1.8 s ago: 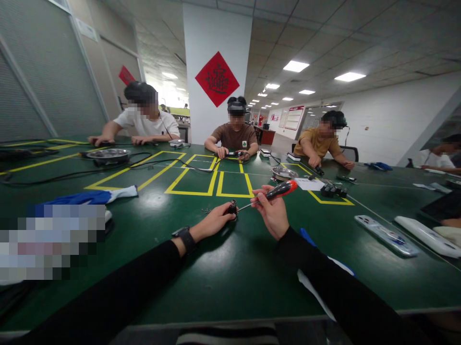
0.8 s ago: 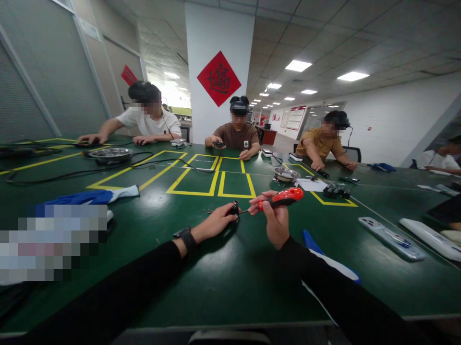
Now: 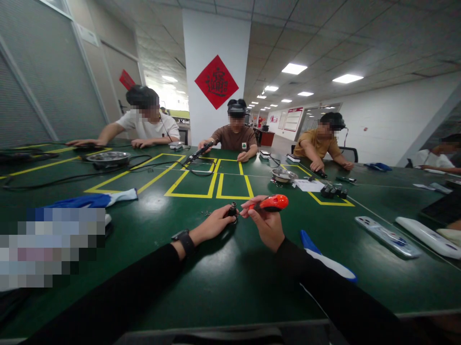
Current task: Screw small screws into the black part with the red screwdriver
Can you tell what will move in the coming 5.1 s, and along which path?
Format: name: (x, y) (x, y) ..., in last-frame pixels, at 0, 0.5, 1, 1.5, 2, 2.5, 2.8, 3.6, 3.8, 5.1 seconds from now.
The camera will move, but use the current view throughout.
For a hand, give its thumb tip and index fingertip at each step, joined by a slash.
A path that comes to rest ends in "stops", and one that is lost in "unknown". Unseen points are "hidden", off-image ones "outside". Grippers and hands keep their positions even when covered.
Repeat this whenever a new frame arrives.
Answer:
red and black screwdriver: (267, 204) (269, 201) (266, 200) (265, 199) (267, 201) (288, 198) (280, 197) (267, 209) (262, 214) (262, 212)
small black part: (233, 212) (232, 212) (232, 212) (232, 212) (232, 212) (230, 213) (230, 214) (232, 214) (231, 215) (162, 187)
left hand: (235, 219)/(240, 213) (235, 218)/(239, 214) (235, 218)/(239, 214) (237, 221)/(239, 212) (239, 219)/(238, 214) (237, 224)/(237, 202) (238, 228)/(237, 202) (239, 224)/(237, 210) (240, 225)/(236, 214) (164, 191)/(163, 186)
right hand: (250, 211)/(252, 202) (250, 206)/(251, 202) (253, 205)/(255, 199) (254, 207)/(255, 193) (254, 207)/(256, 193) (278, 199)/(281, 192) (274, 197)/(277, 192) (271, 195)/(263, 202) (260, 199)/(255, 212) (263, 197)/(257, 209)

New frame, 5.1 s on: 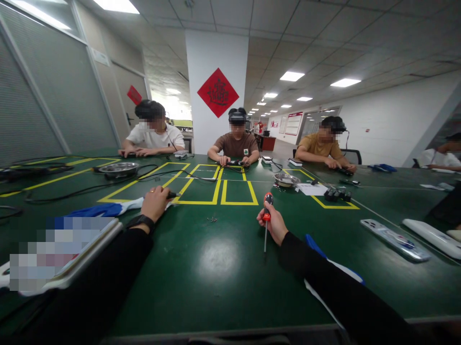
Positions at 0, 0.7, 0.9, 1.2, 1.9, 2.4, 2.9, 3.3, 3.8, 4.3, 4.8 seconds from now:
red and black screwdriver: (267, 217) (266, 216) (266, 216) (265, 216) (251, 229) (251, 233) (249, 229) (252, 232) (254, 235) (249, 228) (250, 228)
small black part: (170, 195) (176, 192) (175, 193) (174, 191) (239, 218) (248, 226) (246, 226) (251, 229) (253, 223) (181, 189) (178, 185)
left hand: (172, 198)/(171, 193) (174, 190)/(178, 189) (173, 191)/(178, 190) (172, 192)/(174, 189) (247, 222)/(246, 219) (262, 236)/(264, 224) (263, 240)/(264, 226) (264, 238)/(264, 217) (261, 228)/(260, 217) (179, 192)/(181, 189) (179, 189)/(182, 192)
right hand: (266, 201)/(262, 214) (266, 203)/(261, 213) (265, 202)/(260, 213) (265, 202)/(260, 213) (248, 212)/(245, 203) (244, 214)/(239, 227) (245, 211)/(248, 230) (252, 208)/(251, 221) (255, 207)/(246, 215) (254, 206)/(250, 215) (255, 206)/(251, 215)

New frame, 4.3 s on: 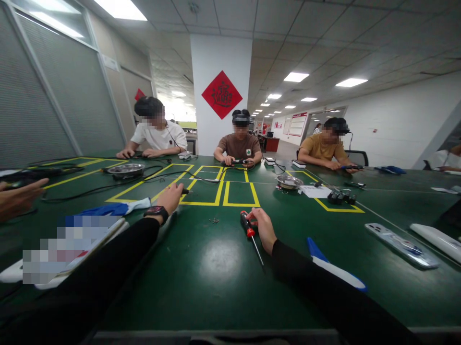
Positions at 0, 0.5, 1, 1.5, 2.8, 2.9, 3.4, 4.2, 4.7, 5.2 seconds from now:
red and black screwdriver: (249, 230) (250, 230) (250, 230) (250, 227) (261, 208) (259, 209) (253, 212) stops
small black part: (184, 191) (182, 186) (180, 181) (235, 212) (242, 226) stops
left hand: (182, 193)/(184, 190) (182, 190)/(185, 193) (181, 180)/(179, 182) (238, 216)/(236, 215) (222, 215)/(221, 213) (222, 215)/(221, 213) stops
right hand: (255, 208)/(250, 217) (255, 208)/(252, 217) (253, 209)/(251, 217) (244, 227)/(250, 218) (269, 202)/(264, 206) (268, 204)/(264, 207) (261, 207)/(257, 209) stops

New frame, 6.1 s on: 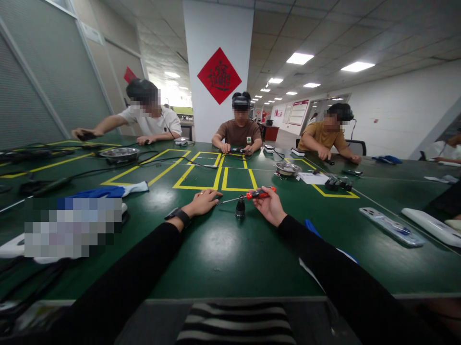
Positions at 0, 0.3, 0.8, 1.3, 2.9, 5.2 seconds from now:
red and black screwdriver: (253, 195) (254, 195) (257, 193) (258, 185) (259, 224) (259, 224)
left hand: (218, 200)/(223, 196) (221, 197)/(222, 196) (219, 194)/(223, 194) (224, 191)/(220, 200) stops
right hand: (263, 188)/(260, 191) (264, 188)/(260, 191) (267, 187)/(262, 190) (266, 181)/(264, 181) unknown

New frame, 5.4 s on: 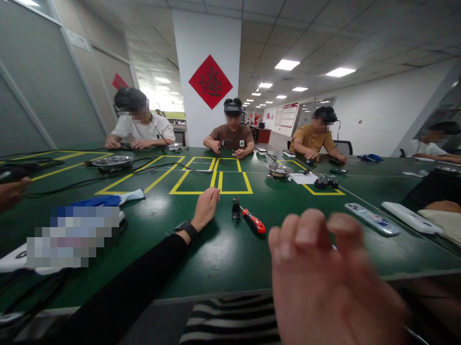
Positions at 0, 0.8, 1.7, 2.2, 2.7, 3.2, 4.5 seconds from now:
red and black screwdriver: (251, 219) (251, 219) (251, 219) (251, 219) (251, 219) (251, 219) (265, 177)
left hand: (217, 191)/(218, 201) (231, 200)/(229, 211) (237, 215)/(240, 194) (239, 215)/(234, 208) (239, 215)/(234, 209) (240, 214)/(234, 209) (238, 210)/(237, 198)

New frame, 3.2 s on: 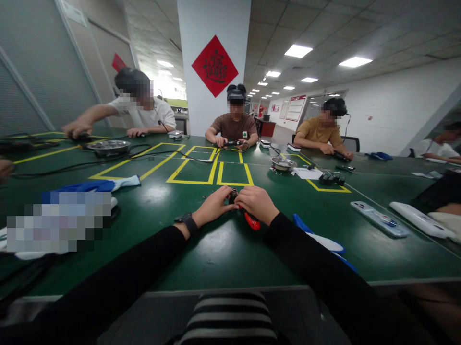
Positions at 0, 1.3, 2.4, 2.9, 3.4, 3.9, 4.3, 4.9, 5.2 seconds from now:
red and black screwdriver: (250, 219) (271, 166) (269, 177) (265, 179) (263, 181) (268, 175) (264, 176) (269, 172) (272, 180)
left hand: (239, 207)/(234, 200) (238, 202)/(238, 189) (240, 202)/(239, 195) (240, 201)/(239, 196) (240, 202)/(240, 197) (241, 201)/(241, 197) (241, 203)/(240, 197) (240, 200)/(240, 197) (240, 199)/(242, 194)
right hand: (236, 203)/(238, 204) (263, 176)/(259, 173) (256, 184)/(253, 181) (254, 186)/(250, 183) (252, 188)/(247, 186) (254, 185)/(251, 175) (251, 187)/(248, 178) (253, 184)/(253, 176) (251, 186)/(255, 178)

